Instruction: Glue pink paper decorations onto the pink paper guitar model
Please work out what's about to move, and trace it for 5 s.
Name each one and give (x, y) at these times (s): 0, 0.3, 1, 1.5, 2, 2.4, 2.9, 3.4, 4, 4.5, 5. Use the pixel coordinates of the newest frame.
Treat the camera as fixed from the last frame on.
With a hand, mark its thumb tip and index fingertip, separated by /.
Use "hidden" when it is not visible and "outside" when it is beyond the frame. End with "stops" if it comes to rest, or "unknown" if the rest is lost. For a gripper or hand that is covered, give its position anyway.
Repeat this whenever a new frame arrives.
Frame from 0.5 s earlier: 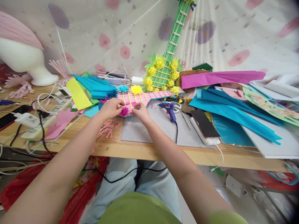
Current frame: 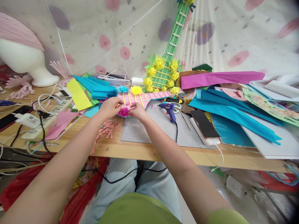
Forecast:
blue hot glue gun: (170, 108) (170, 108) (170, 108) (170, 108) (170, 109) (169, 108) (168, 112) (161, 117) stops
small magenta paper piece: hidden hidden hidden hidden hidden (136, 105) (146, 117) (142, 117) stops
left hand: (120, 106)/(123, 105) (121, 106)/(124, 104) (134, 109)/(136, 108) (133, 108)/(135, 109) (132, 107)/(136, 105) (137, 105)/(138, 105) (146, 118)/(145, 116) (142, 117)/(140, 115) stops
right hand: (127, 113)/(131, 107) (130, 109)/(134, 104) (164, 117)/(166, 116) (171, 118)/(173, 119) (168, 114)/(174, 112) (165, 112)/(167, 113) (165, 116)/(166, 118) (157, 122)/(159, 124) stops

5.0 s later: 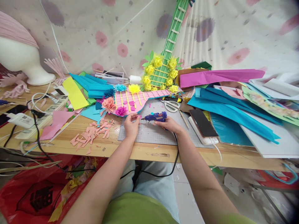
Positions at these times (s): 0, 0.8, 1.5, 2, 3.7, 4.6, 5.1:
blue hot glue gun: (157, 117) (170, 108) stops
small magenta paper piece: (139, 116) (119, 111) (112, 113) hidden hidden hidden hidden
left hand: (140, 116)/(137, 115) (121, 113)/(116, 113) (114, 113)/(111, 117) (124, 115)/(117, 104) (121, 110)/(120, 99) (120, 114)/(121, 99) (133, 108)/(133, 109)
right hand: (154, 122)/(155, 123) (167, 109)/(176, 106) (111, 115)/(116, 115) (129, 109)/(133, 109) unknown

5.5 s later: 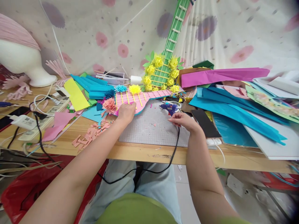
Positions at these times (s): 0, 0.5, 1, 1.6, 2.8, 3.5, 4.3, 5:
blue hot glue gun: (171, 109) (171, 109) (170, 108) (175, 104) (159, 115) (161, 113) (171, 108) (170, 110)
small magenta paper piece: hidden hidden (133, 105) (144, 114) (140, 117) (141, 117) (110, 113) (107, 116)
left hand: (133, 109)/(134, 109) (132, 109)/(134, 106) (131, 109)/(133, 106) (142, 116)/(144, 115) (140, 116)/(139, 117) (142, 116)/(140, 118) (110, 114)/(107, 115) (105, 116)/(100, 117)
right hand: (167, 120)/(173, 121) (168, 114)/(175, 112) (165, 112)/(169, 112) (171, 107)/(171, 110) (155, 119)/(159, 121) (157, 117)/(160, 120) (167, 110)/(177, 106) (114, 115)/(116, 101)

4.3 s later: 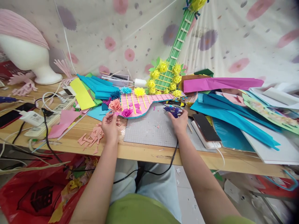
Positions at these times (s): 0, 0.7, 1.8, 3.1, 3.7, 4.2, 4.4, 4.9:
small magenta paper piece: (117, 113) (113, 116) (120, 116) (125, 116) hidden hidden hidden hidden
left hand: (117, 114)/(114, 115) (112, 115)/(106, 116) (120, 119)/(119, 119) (126, 120)/(126, 120) (127, 119)/(121, 114) (126, 118)/(120, 113) (126, 117)/(120, 112) (122, 104)/(111, 100)
right hand: (170, 112)/(180, 110) (120, 115)/(123, 102) (125, 116)/(126, 104) (127, 114)/(129, 102) (126, 114)/(129, 103) (129, 110)/(133, 100) (137, 109)/(140, 98) (156, 111)/(157, 105)

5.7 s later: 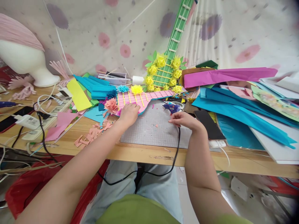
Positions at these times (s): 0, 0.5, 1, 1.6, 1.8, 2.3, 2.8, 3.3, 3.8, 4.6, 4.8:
blue hot glue gun: (173, 108) (173, 109) (175, 105) (161, 113) (160, 113) (159, 114) (159, 112) (173, 106) (173, 107) (168, 111) (168, 111)
small magenta paper piece: hidden hidden (143, 115) (139, 116) (140, 116) (140, 116) (141, 117) (133, 115) (108, 113) (110, 113) (114, 114)
left hand: (136, 113)/(139, 112) (137, 113)/(140, 111) (143, 115)/(142, 113) (141, 116)/(139, 118) (142, 115)/(139, 119) (142, 116)/(140, 119) (143, 117)/(140, 119) (134, 117)/(131, 118) (108, 113)/(106, 115) (110, 112)/(109, 115) (114, 114)/(112, 117)
right hand: (167, 121)/(173, 123) (168, 114)/(175, 110) (168, 108)/(171, 110) (156, 118)/(159, 119) (155, 118)/(159, 120) (154, 118)/(158, 120) (155, 117)/(160, 120) (166, 108)/(168, 111) (167, 109)/(173, 110) (116, 115)/(118, 101) (121, 112)/(122, 100)

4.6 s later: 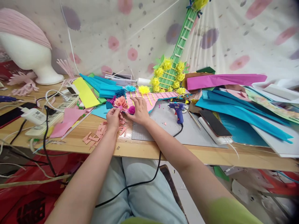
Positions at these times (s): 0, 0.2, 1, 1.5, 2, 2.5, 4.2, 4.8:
left hand: (121, 108)/(119, 111) (125, 110)/(122, 113) (129, 114)/(126, 118) (130, 112)/(128, 118) (130, 112)/(129, 117) (124, 106)/(129, 113) (144, 112)/(146, 105) (145, 109)/(146, 107)
right hand: (126, 112)/(129, 97) (130, 109)/(132, 97) (132, 108)/(135, 97) (132, 108)/(135, 98) (130, 108)/(134, 98) (141, 98)/(141, 95) (172, 111)/(175, 107) (169, 110)/(171, 111)

